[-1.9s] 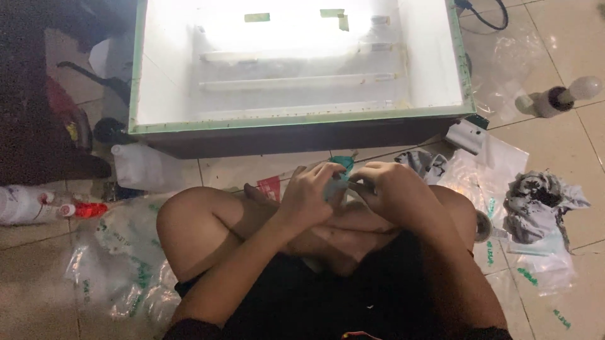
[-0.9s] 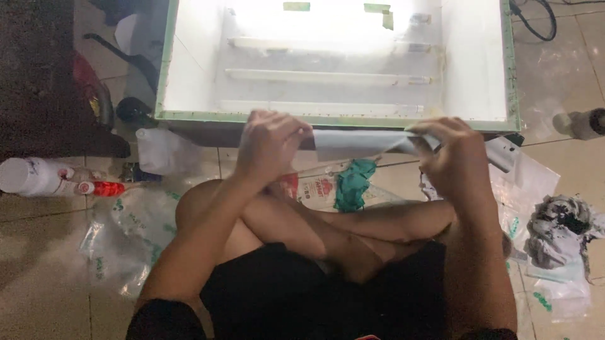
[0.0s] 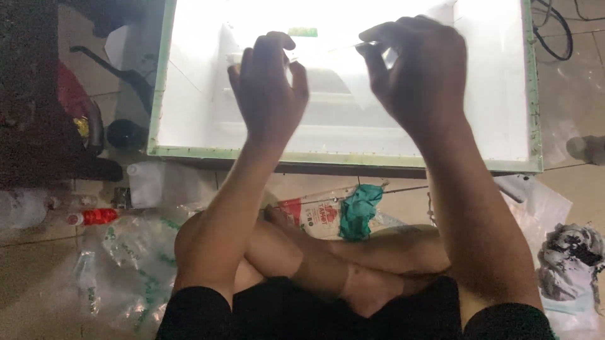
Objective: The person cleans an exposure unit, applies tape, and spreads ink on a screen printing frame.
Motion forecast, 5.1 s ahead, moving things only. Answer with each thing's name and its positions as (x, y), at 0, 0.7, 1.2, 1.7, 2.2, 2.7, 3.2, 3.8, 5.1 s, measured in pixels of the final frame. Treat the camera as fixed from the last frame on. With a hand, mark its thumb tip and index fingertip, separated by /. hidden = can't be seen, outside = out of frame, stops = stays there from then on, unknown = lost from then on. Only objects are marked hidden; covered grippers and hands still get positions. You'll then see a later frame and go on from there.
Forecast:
translucent plastic sheet: (340, 68) (337, 81) (339, 62) (343, 61) (345, 61) (337, 63) (342, 63) (345, 61) (346, 58)
left hand: (291, 66)/(290, 50) (288, 101)/(293, 88) (291, 92)/(290, 75) (296, 90)/(296, 67) (296, 91)/(293, 65) (295, 92)/(289, 64) (297, 92)/(291, 66) (296, 92)/(290, 62) (285, 82)/(284, 83)
right hand: (368, 43)/(361, 41) (386, 105)/(374, 90) (385, 103)/(383, 82) (385, 99)/(391, 74) (386, 99)/(391, 74) (384, 99)/(390, 73) (386, 99)/(396, 73) (386, 98)/(399, 70) (400, 91)/(400, 82)

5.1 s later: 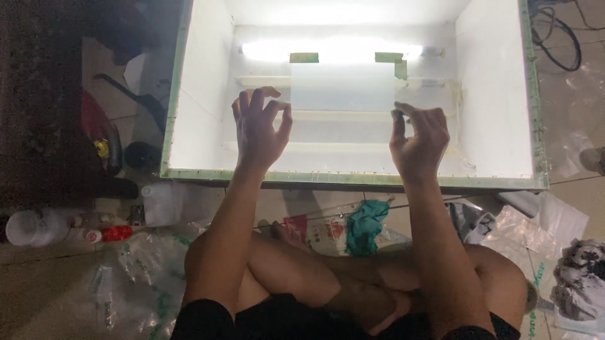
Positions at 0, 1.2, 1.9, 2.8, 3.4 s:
translucent plastic sheet: (342, 88) (351, 76) hidden hidden hidden
wooden screen printing frame with green ink: hidden outside (366, 18) (336, 113) (340, 78)
small metal-handled squeegee: (521, 201) (521, 201) (521, 201) (521, 201) (538, 189)

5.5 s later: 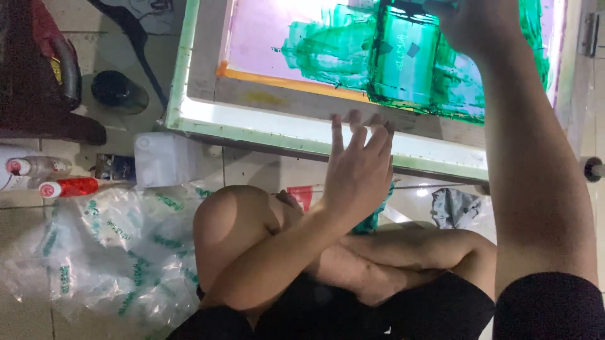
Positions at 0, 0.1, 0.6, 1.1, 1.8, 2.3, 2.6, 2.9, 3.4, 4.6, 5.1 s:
small metal-handled squeegee: hidden hidden hidden hidden (412, 91) (426, 86) (417, 94) (414, 102) (412, 109) (412, 13) (428, 57)
left hand: (388, 157)/(389, 125) (386, 158)/(386, 127) (385, 159)/(390, 126) (389, 157)/(389, 124) (369, 161)/(383, 134) (370, 165)/(384, 131) (372, 162)/(384, 132) (372, 162)/(384, 132) (373, 162)/(386, 131) (384, 145)/(382, 125) (388, 159)/(387, 126)

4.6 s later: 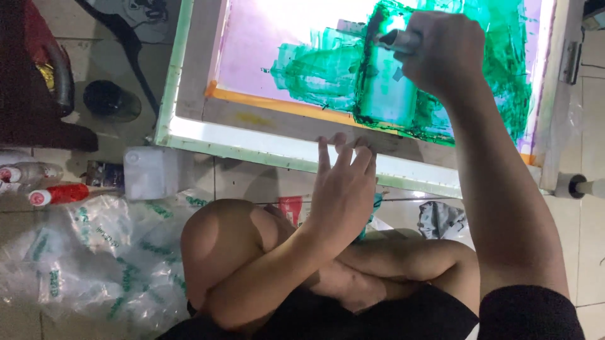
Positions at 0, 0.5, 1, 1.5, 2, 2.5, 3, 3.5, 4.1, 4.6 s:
small metal-handled squeegee: (401, 41) (413, 89) (394, 129) (398, 72) (405, 25) (388, 130) (393, 132) (395, 90) (403, 27) (398, 124)
left hand: (367, 171)/(366, 152) (370, 184)/(371, 153) (372, 186)/(369, 159) (374, 186)/(364, 148) (372, 187)/(369, 149) (356, 168)/(358, 146) (355, 170)/(361, 156) (350, 169)/(354, 149) (347, 164)/(354, 149) (360, 164)/(357, 134)
right hand: (406, 54)/(413, 45) (411, 101)/(426, 94) (408, 140)/(402, 125) (401, 80)/(409, 75) (413, 43)/(418, 27) (403, 146)/(396, 136) (402, 144)/(400, 129) (403, 88)/(387, 85) (418, 27)/(424, 34) (406, 137)/(401, 120)

